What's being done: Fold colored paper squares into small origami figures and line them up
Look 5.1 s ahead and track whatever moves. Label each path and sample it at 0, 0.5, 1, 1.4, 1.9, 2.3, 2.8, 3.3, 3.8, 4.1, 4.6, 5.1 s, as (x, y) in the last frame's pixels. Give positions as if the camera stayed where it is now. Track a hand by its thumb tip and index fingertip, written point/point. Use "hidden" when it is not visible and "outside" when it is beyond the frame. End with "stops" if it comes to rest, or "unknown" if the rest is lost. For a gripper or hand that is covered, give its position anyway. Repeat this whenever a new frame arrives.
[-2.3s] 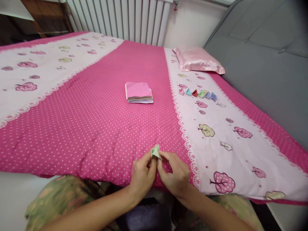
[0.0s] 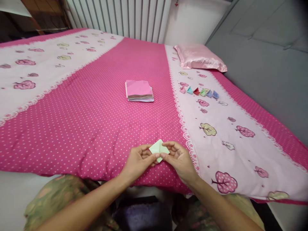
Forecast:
light green origami paper: (159, 150) (161, 153) (163, 158) (164, 158) (164, 160) (162, 159) (157, 151) (158, 153) (158, 155) (159, 158) (159, 160) (160, 166)
left hand: (161, 154)/(159, 149) (164, 158)/(161, 161) (168, 167)/(161, 168) (166, 169)/(162, 168) (161, 165)/(165, 158) (160, 160)/(161, 158) (154, 152)/(156, 150) (155, 153)/(156, 150) (157, 151)/(155, 142) (160, 155)/(159, 151) (159, 155)/(156, 160) (160, 161)/(155, 164)
right hand: (161, 154)/(163, 146) (160, 155)/(162, 148) (165, 149)/(165, 159) (164, 148)/(164, 157) (163, 150)/(163, 158) (163, 151)/(159, 151) (163, 155)/(162, 149) (164, 153)/(164, 153) (164, 153)/(168, 156) (163, 153)/(170, 149) (160, 155)/(161, 157) (161, 157)/(162, 160)

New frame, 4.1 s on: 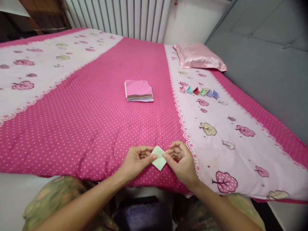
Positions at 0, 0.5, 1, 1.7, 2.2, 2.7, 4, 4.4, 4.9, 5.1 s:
light green origami paper: (159, 158) (159, 160) (160, 166) (161, 151) (162, 152) (160, 151) (156, 158) (157, 159) (159, 153) (158, 153)
left hand: (159, 156)/(159, 151) (159, 155)/(156, 160) (160, 162)/(155, 165) (158, 156)/(156, 148) (156, 157)/(158, 151) (158, 159)/(157, 153) (160, 156)/(158, 158) (157, 153)/(155, 160) (162, 158)/(159, 166) (160, 157)/(156, 166)
right hand: (163, 153)/(169, 149) (160, 155)/(161, 158) (160, 157)/(162, 160) (162, 155)/(162, 154) (171, 153)/(167, 153) (168, 155)/(165, 153) (160, 157)/(166, 153) (154, 164)/(159, 167) (160, 155)/(160, 164) (162, 153)/(160, 164)

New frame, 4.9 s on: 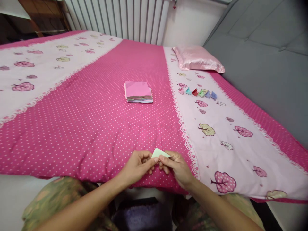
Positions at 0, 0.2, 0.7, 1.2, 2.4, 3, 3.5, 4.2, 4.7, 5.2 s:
light green origami paper: (159, 154) (158, 154) (158, 154) (156, 155) (156, 155) (157, 159) (158, 160) (161, 163) (157, 159) (158, 157)
left hand: (161, 158)/(159, 166) (159, 157)/(156, 167) (161, 161)/(158, 161) (160, 160)/(162, 147) (159, 157)/(165, 155) (158, 155)/(152, 153) (159, 155)/(154, 156) (160, 160)/(159, 159) (159, 161)/(160, 150) (159, 165)/(163, 155)
right hand: (159, 155)/(160, 165) (162, 153)/(160, 164) (163, 151)/(162, 163) (160, 152)/(158, 163) (159, 160)/(157, 155) (159, 159)/(158, 156) (161, 159)/(158, 157) (160, 161)/(160, 158) (164, 159)/(161, 157) (166, 159)/(162, 158)

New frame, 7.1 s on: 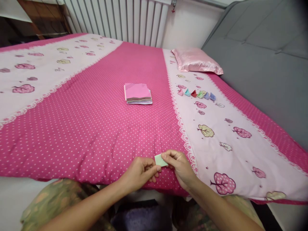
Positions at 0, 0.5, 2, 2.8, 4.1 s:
left hand: (162, 167)/(159, 177) (162, 171)/(159, 181) (153, 159)/(156, 158) (152, 159)/(155, 160) (151, 156)/(152, 158)
right hand: (161, 155)/(164, 162) (159, 160)/(163, 164) (160, 158)/(157, 155) (160, 160)/(157, 160) (162, 157)/(158, 158)

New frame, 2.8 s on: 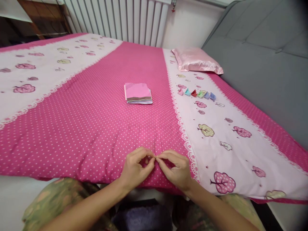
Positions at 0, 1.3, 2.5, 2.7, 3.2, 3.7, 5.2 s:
light green origami paper: (156, 158) (155, 159) (154, 152) stops
left hand: (153, 158)/(155, 159) (151, 155)/(153, 157) (146, 151)/(146, 151) (145, 150)/(146, 150) (145, 152)/(151, 150) (150, 157)/(152, 149) (148, 152)/(150, 149)
right hand: (160, 159)/(157, 159) (162, 156)/(158, 157) (165, 156)/(162, 156) (165, 154)/(161, 155) (163, 156)/(155, 153) (163, 159)/(154, 153) (162, 156)/(159, 153)

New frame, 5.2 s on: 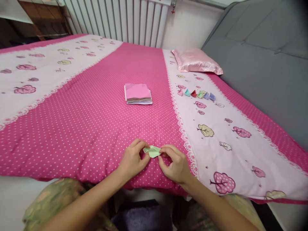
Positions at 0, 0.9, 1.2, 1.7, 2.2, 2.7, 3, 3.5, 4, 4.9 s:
light green origami paper: (153, 151) (154, 151) (154, 151) (154, 144) (170, 102) (159, 93) (153, 99) (152, 100) (200, 90) (215, 97)
right hand: (162, 157)/(159, 153) (163, 157)/(158, 144) (166, 154)/(159, 145) (162, 150)/(159, 149) (177, 108)/(172, 108) (163, 97)/(160, 97) (158, 103)/(154, 104) (158, 104)/(154, 104) (203, 94)/(201, 93) (200, 92)/(202, 88)

